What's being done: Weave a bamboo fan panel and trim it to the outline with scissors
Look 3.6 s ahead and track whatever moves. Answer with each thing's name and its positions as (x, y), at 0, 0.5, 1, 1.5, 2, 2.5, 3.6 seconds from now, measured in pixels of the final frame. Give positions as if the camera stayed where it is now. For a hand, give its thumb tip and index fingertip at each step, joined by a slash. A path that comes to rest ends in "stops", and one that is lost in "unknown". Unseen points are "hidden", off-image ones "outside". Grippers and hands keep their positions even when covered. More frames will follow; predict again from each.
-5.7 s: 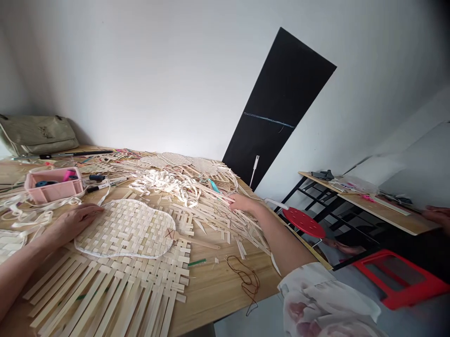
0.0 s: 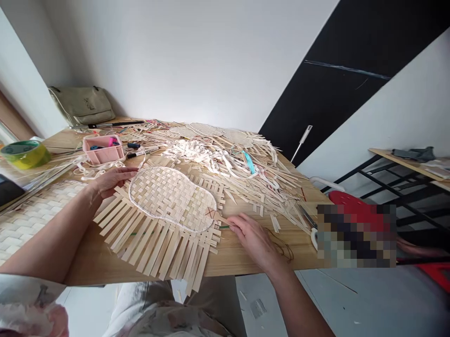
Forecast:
right hand: (233, 224)/(227, 229) (236, 220)/(229, 225) (236, 221)/(229, 226) (237, 221)/(228, 219) (234, 243)/(238, 264) (230, 236)/(222, 238) (228, 219)/(217, 205)

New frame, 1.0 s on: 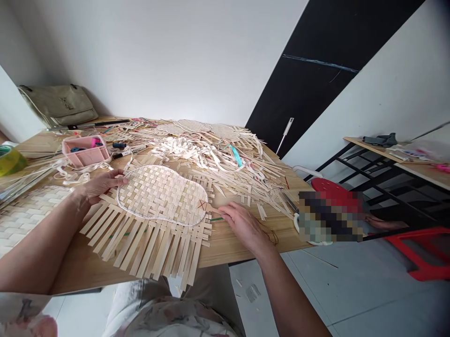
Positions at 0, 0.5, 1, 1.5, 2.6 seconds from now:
right hand: (224, 213)/(218, 219) (226, 213)/(218, 212) (222, 234)/(227, 253) (218, 228)/(211, 230) (214, 212)/(205, 199)

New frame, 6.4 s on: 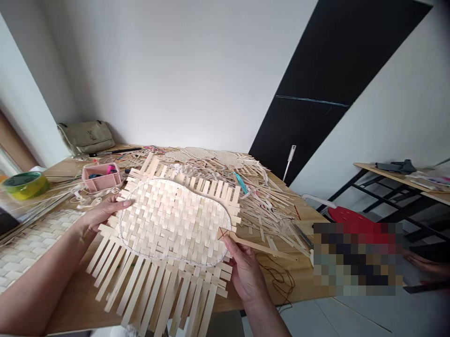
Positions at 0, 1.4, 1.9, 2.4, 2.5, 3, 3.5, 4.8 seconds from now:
woven bamboo fan panel with handle: (174, 225) (184, 229) (180, 229) (179, 230) (179, 230) (177, 231) (175, 231) (169, 222)
left hand: (134, 202)/(131, 204) (132, 213)/(140, 191) (129, 209)/(130, 201) (130, 204)/(128, 199) (130, 204)/(129, 198) (129, 202)/(127, 198) (128, 200)/(126, 193) (134, 198)/(126, 189)

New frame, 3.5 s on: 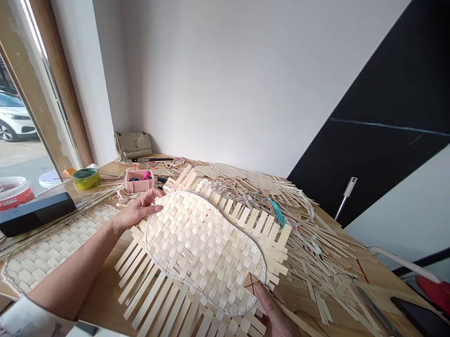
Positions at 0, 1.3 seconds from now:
woven bamboo fan panel with handle: (202, 251) (198, 239)
right hand: (255, 282)/(253, 277) (258, 278)/(253, 268)

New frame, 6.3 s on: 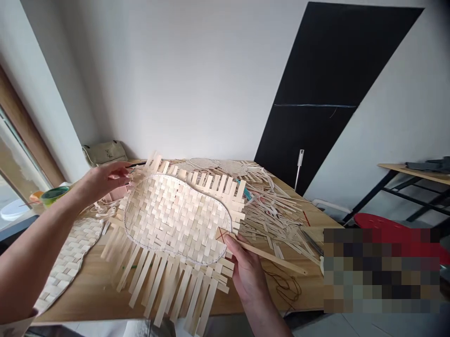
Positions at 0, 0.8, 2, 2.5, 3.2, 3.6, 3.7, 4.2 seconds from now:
woven bamboo fan panel with handle: (177, 221) (182, 227) (174, 234) (173, 234) (163, 230) (163, 228) (163, 231) (157, 231)
left hand: (134, 179)/(135, 168) (185, 178)/(195, 167) (183, 194)/(190, 189) (170, 205)/(178, 202) (173, 204)/(170, 204) (174, 205)/(167, 202) (174, 206)/(165, 201) (168, 207)/(162, 204)

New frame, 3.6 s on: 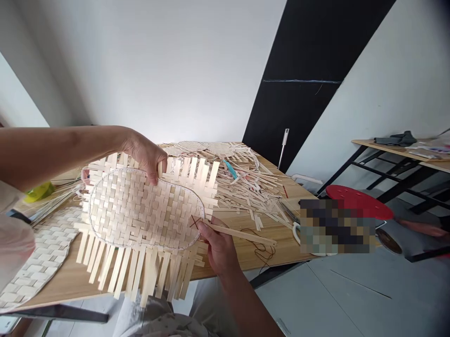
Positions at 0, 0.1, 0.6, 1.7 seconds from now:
right hand: (199, 223)/(195, 215) (198, 223)/(194, 216) (194, 226)/(191, 216) (192, 224)/(192, 226)

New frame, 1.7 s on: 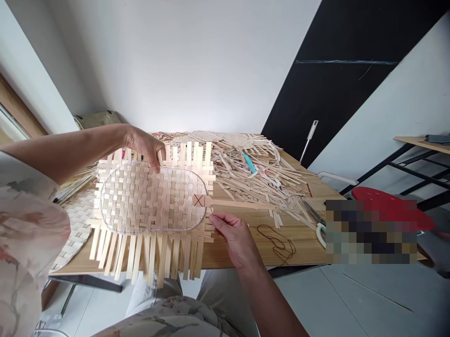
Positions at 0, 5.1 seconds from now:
white-handled scissors: (319, 224) (359, 194)
right hand: (211, 215)/(209, 217) (333, 198)/(322, 184)

